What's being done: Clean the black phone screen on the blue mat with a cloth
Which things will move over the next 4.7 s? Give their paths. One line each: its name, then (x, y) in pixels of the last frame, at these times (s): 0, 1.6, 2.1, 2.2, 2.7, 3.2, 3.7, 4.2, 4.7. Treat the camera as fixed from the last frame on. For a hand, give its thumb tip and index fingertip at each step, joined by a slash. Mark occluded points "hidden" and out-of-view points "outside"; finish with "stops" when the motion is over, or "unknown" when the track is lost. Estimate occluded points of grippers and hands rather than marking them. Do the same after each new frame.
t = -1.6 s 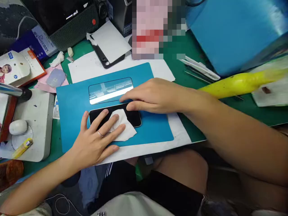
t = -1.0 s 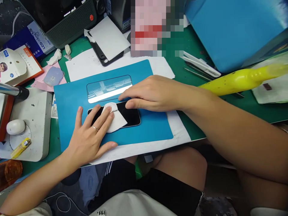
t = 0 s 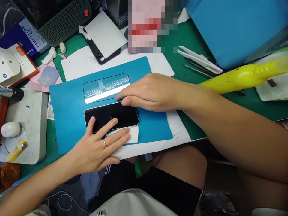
white cleaning cloth: (126, 134) (112, 110) (135, 113) (135, 113) (134, 113) (125, 113) (122, 114) (127, 114) (85, 122)
left hand: (120, 159)/(129, 137) (122, 151)/(123, 115) (135, 148)/(143, 119) (132, 147)/(140, 119) (138, 149)/(142, 119) (130, 146)/(131, 119) (130, 129)/(128, 107) (127, 138)/(130, 115) (90, 143)/(89, 122)

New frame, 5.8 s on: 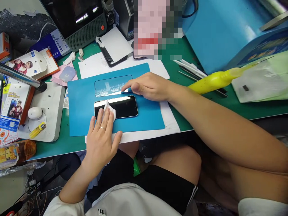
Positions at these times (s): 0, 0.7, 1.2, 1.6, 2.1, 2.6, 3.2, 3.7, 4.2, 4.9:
white cleaning cloth: (109, 112) (134, 100) (95, 106) (99, 117) (131, 103) (105, 103) (96, 106) (129, 100) (102, 112) (81, 128)
left hand: (118, 131)/(114, 110) (148, 115)/(134, 96) (102, 120)/(98, 104) (107, 134)/(104, 114) (150, 128)/(132, 103) (119, 119)/(109, 100) (111, 126)/(99, 106) (144, 120)/(128, 96) (110, 131)/(106, 112) (89, 96)/(93, 91)
right hand: (127, 86)/(120, 95) (130, 85)/(121, 94) (129, 86)/(120, 94) (130, 84)/(121, 94) (131, 85)/(121, 94) (130, 84)/(122, 94) (130, 83)/(121, 93) (130, 84)/(122, 94) (130, 81)/(121, 92) (121, 92)/(117, 75)

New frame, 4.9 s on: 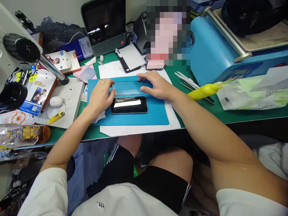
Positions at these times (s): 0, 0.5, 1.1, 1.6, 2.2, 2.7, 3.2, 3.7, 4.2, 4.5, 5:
clear glass screen protector: (127, 89) (128, 89) (143, 82) (148, 77) (140, 92) (134, 102) (129, 103) stops
left hand: (109, 91)/(111, 87) (103, 85)/(102, 85) (131, 109)/(128, 89) (138, 113)/(133, 82) (132, 109)/(132, 87) (117, 115)/(122, 93) (116, 111)/(121, 93) (118, 112)/(119, 101) stops
right hand: (138, 90)/(133, 77) (123, 96)/(117, 78) (152, 88)/(135, 64) (152, 93)/(139, 57) (143, 107)/(145, 57) (145, 113)/(142, 89) (142, 113)/(139, 93) (142, 114)/(139, 94) (143, 115)/(139, 94) (143, 114)/(139, 94) (143, 112)/(139, 93)

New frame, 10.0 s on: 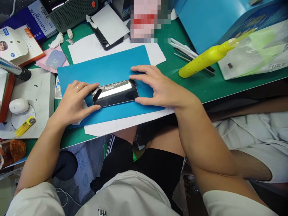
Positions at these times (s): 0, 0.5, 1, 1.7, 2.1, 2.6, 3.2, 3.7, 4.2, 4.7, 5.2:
white cleaning cloth: hidden hidden hidden hidden hidden hidden (84, 118) (84, 118) (84, 118) (84, 118) (83, 96)
clear glass screen protector: (115, 93) (114, 94) (114, 96) (116, 97) (115, 99) (109, 90) (103, 82) (105, 82) (107, 83) (109, 88) (109, 88)
black smartphone: (115, 94) (115, 94) (115, 94) (115, 94) (115, 100) (109, 91) (104, 83) (105, 82) (107, 83) (109, 89) (109, 89)
left hand: (101, 107)/(100, 85) (101, 106)/(99, 88) (106, 115)/(101, 85) (105, 111)/(104, 89) (104, 112)/(104, 92) (94, 105)/(91, 82) (90, 98)/(84, 69) (94, 99)/(88, 72) (97, 101)/(91, 72) (97, 102)/(91, 85) (83, 96)/(83, 98)
right hand: (132, 102)/(124, 80) (130, 103)/(123, 81) (128, 109)/(123, 84) (128, 112)/(124, 83) (127, 112)/(125, 87) (122, 98)/(120, 77) (116, 90)/(112, 69) (119, 91)/(112, 68) (121, 92)/(115, 73) (122, 88)/(119, 78) (122, 72)/(116, 73)

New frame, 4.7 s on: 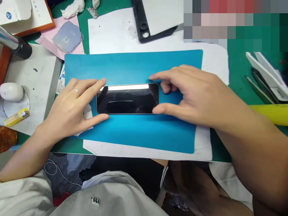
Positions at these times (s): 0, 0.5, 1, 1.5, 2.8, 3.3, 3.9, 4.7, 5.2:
white cleaning cloth: (87, 119) (90, 96) (125, 106) (98, 95) (107, 102) (103, 96) (98, 98) (96, 92) (97, 90)
left hand: (106, 115)/(104, 87) (90, 103)/(90, 103) (115, 128)/(124, 112) (99, 100)/(95, 93) (107, 115)/(108, 105) (91, 104)/(99, 95) (94, 108)/(97, 108) (88, 103)/(97, 90) (92, 104)/(102, 92)
right hand: (149, 111)/(146, 87) (160, 91)/(144, 78) (142, 73)/(134, 82) (137, 86)/(136, 87) (139, 81)/(138, 84) (138, 83)/(136, 86) stops

